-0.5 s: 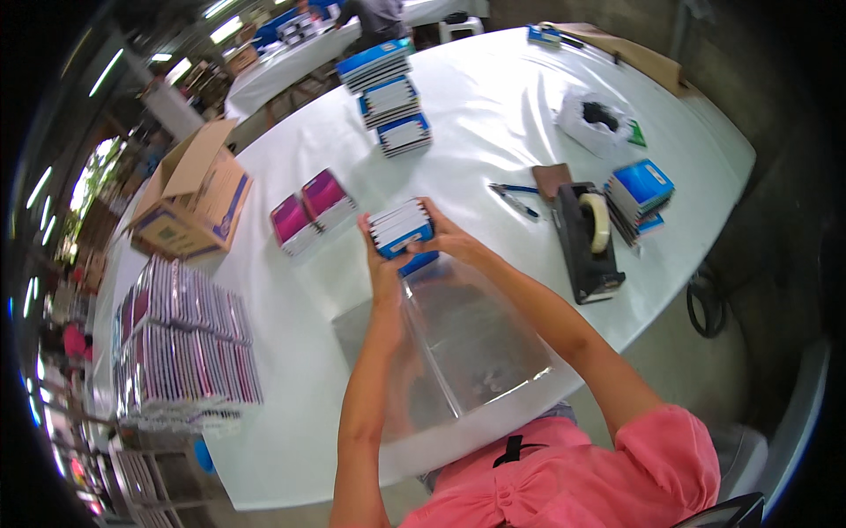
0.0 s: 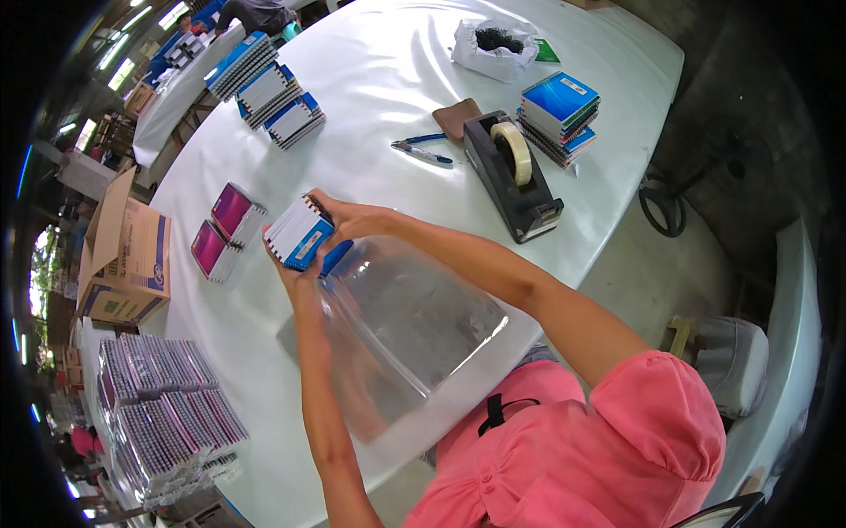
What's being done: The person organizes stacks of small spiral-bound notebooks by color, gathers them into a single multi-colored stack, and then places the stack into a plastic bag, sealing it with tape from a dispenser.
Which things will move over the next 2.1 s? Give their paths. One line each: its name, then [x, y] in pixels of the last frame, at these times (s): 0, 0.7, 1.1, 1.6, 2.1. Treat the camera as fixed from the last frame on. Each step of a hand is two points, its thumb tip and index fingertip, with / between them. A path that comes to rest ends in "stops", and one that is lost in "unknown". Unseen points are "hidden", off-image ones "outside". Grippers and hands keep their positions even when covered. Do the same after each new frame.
stack of blue spiral notebooks: [299, 234] [360, 318] [370, 319] [368, 322] [366, 329]
left hand: [317, 247]/[272, 219] [335, 324]/[326, 307] [349, 322]/[334, 309] [348, 336]/[339, 319] [328, 358]/[319, 341]
right hand: [323, 257]/[302, 204] [344, 314]/[365, 297] [370, 303]/[391, 277] [393, 317]/[395, 304] [418, 341]/[406, 312]

